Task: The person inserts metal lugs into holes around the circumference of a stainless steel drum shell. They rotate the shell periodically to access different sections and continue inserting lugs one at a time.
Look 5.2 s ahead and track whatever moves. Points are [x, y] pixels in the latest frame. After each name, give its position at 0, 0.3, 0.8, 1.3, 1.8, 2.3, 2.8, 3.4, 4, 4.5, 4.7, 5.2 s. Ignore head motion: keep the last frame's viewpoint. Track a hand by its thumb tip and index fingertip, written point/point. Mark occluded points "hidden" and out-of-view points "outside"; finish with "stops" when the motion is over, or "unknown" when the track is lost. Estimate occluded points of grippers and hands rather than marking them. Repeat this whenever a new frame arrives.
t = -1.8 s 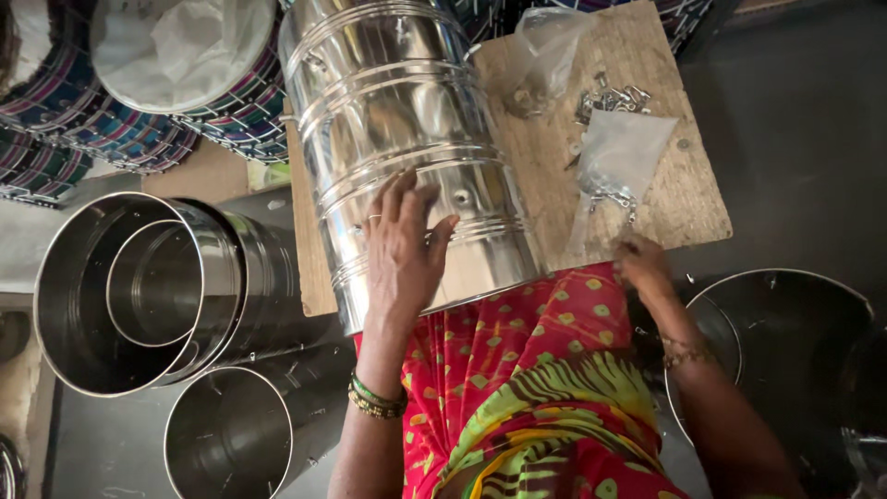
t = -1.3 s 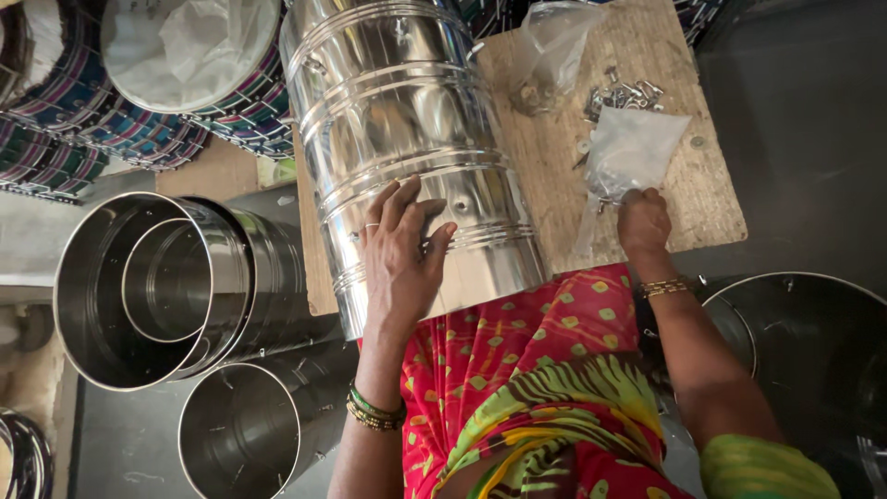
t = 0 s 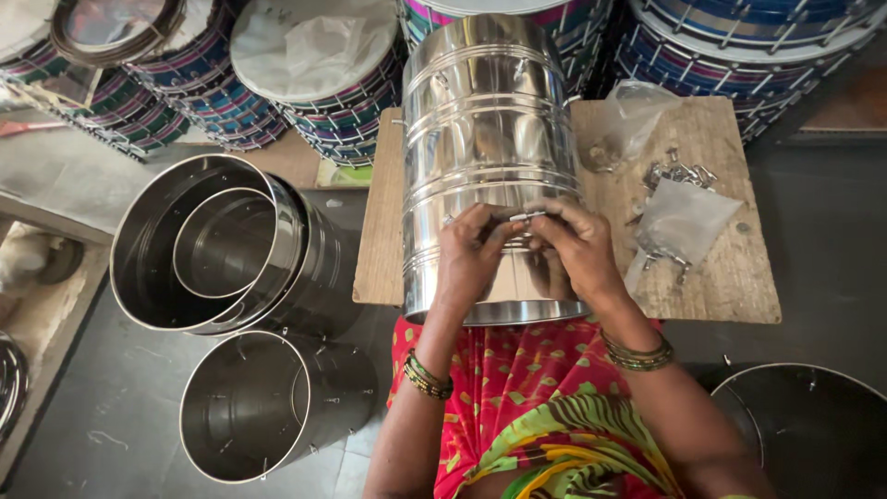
stainless steel drum shell: [491, 166] [478, 170] [465, 175] [462, 175] stops
small metal lug: [524, 216] [493, 231] [464, 227] [476, 230] [466, 230] [474, 229] [469, 231] stops
left hand: [514, 225]/[509, 218] [487, 238]/[482, 227] [465, 230]/[465, 225] [472, 238]/[472, 230] [461, 240]/[460, 230] [471, 236]/[469, 227] [463, 237]/[462, 226] [461, 239]/[460, 229] stops
right hand: [541, 219]/[530, 210] [517, 226]/[510, 223] [489, 235]/[484, 220] [494, 224]/[484, 223] [487, 226]/[482, 221] [496, 228]/[490, 225] [492, 228]/[486, 219] [490, 227]/[483, 223] [493, 226]/[482, 222] [485, 235]/[479, 228] [491, 235]/[482, 219] [489, 233]/[478, 219]

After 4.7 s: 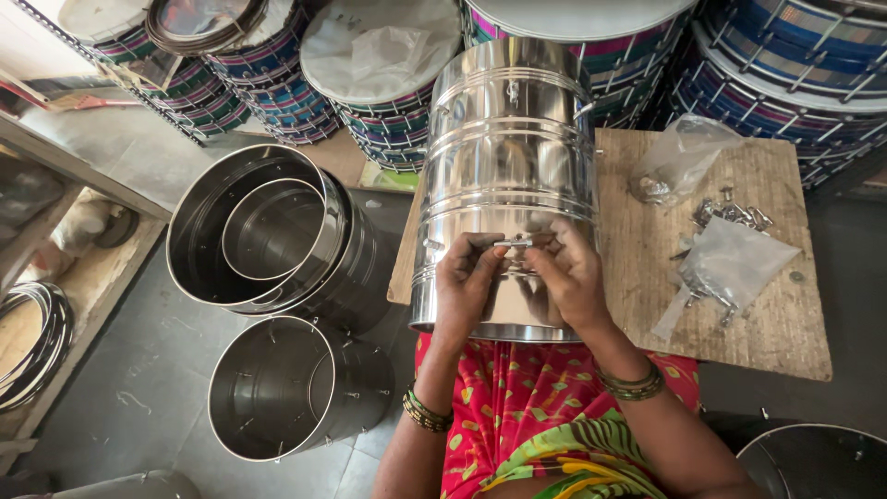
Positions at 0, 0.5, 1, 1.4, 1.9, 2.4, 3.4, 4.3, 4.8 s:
small metal lug: [507, 244] [508, 244] [503, 240] [493, 235] [503, 230] [513, 226] [513, 234] stops
small metal nut: hidden hidden [541, 235] [559, 223] [556, 223] [516, 351] hidden hidden hidden
left hand: [501, 249]/[502, 238] [499, 249]/[499, 238] [495, 246]/[495, 236] [492, 237]/[490, 227] [508, 233]/[511, 232] [518, 231]/[512, 219] [516, 238]/[512, 227] stops
right hand: [535, 249]/[529, 232] [534, 247]/[524, 231] [543, 242]/[542, 229] [557, 229]/[560, 220] [556, 228]/[556, 218] [528, 349]/[520, 341] [518, 282]/[522, 258] stops

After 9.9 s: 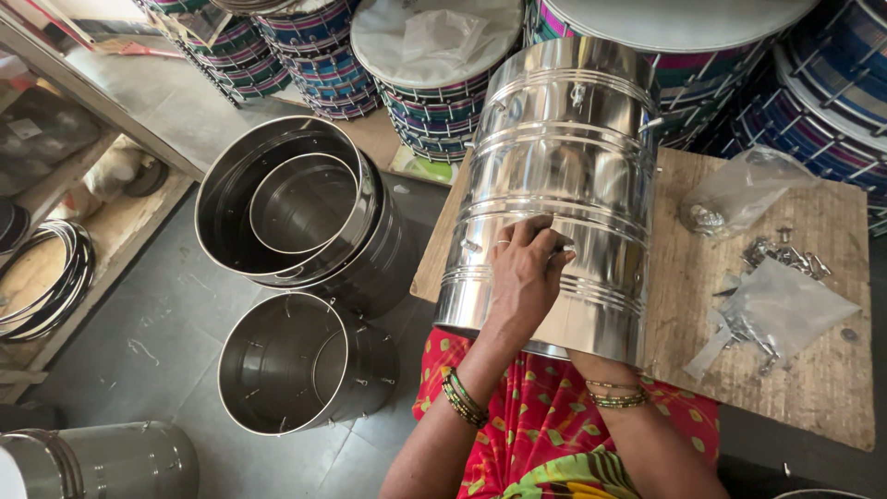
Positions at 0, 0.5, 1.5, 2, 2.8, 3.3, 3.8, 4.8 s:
stainless steel drum shell: [559, 195] [558, 193] [557, 197] [555, 190] [563, 209] [606, 217] [637, 217] [661, 218]
small metal lug: [567, 248] [567, 246] [567, 250] [547, 241] [524, 254] [540, 273] [564, 267] hidden
left hand: [568, 254]/[564, 241] [569, 252]/[565, 239] [571, 255]/[565, 243] [551, 245]/[549, 231] [526, 259]/[528, 250] [540, 278]/[550, 269] [565, 271]/[574, 264] [605, 276]/[605, 254]
right hand: [551, 291]/[566, 255] [549, 291]/[565, 256] [553, 288]/[564, 258] [551, 300]/[552, 282] [648, 298]/[634, 285] [623, 365]/[618, 352] [735, 421]/[722, 410] [780, 315]/[785, 308]

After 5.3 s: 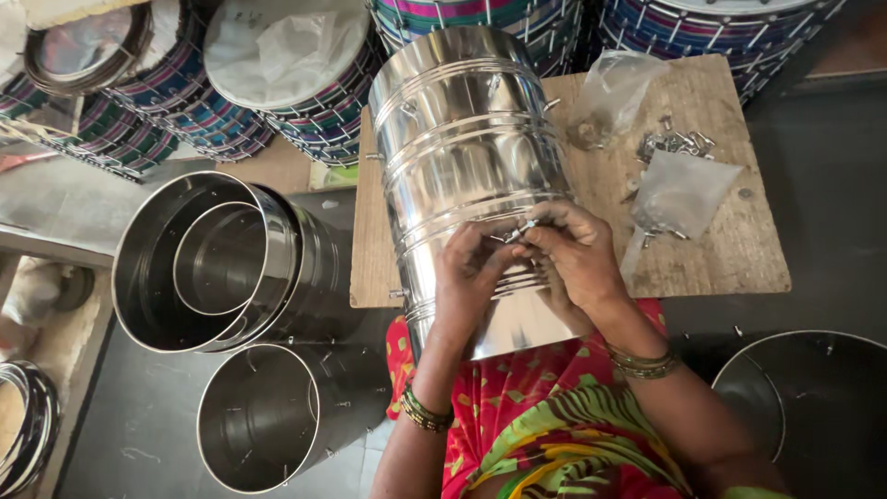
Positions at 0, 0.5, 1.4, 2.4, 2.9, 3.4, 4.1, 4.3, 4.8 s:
small metal nut: hidden hidden hidden hidden hidden hidden [577, 213] [585, 239] [563, 338]
left hand: [514, 250]/[510, 225] [495, 237]/[493, 233] [501, 244]/[493, 243] [501, 249]/[496, 239] [502, 248]/[496, 239] [504, 249]/[497, 240] [505, 242]/[498, 234] [517, 243]/[511, 238] [541, 218]/[544, 225]
right hand: [531, 230]/[528, 215] [537, 230]/[527, 214] [535, 232]/[523, 235] [533, 230]/[522, 229] [546, 225]/[529, 227] [540, 223]/[525, 231] [584, 224]/[574, 212] [593, 242]/[582, 233] [573, 342]/[559, 332]

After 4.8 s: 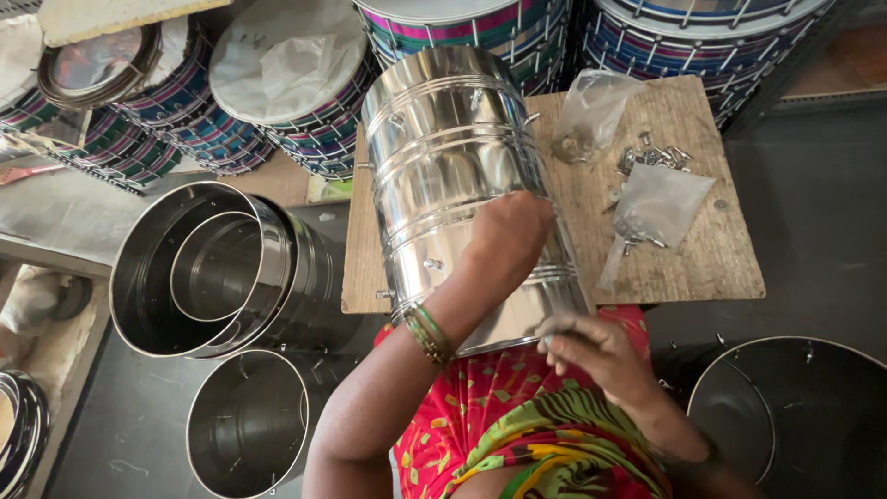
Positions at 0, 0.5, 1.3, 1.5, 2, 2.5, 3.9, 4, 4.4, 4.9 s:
stainless steel drum shell: [468, 198] [475, 200] [468, 198] [468, 201] [455, 199] [436, 210] stops
small metal lug: [432, 263] [441, 265] [434, 262] [439, 265] [416, 279] [385, 294] stops
small metal lug: hidden hidden [523, 239] [524, 242] [494, 252] [441, 270] [433, 274] stops
left hand: [528, 224]/[531, 231] [548, 238]/[555, 232] [528, 246]/[517, 234] [529, 247]/[517, 236] [502, 254]/[493, 246] [459, 275]/[448, 267] stops
right hand: [557, 343]/[544, 334] [518, 359]/[511, 359] [521, 279]/[525, 254] [527, 273]/[530, 249] [519, 286]/[519, 265] [487, 319]/[484, 298] [483, 322]/[484, 294] [484, 322]/[483, 296] [484, 327]/[481, 308] [485, 327]/[481, 308]

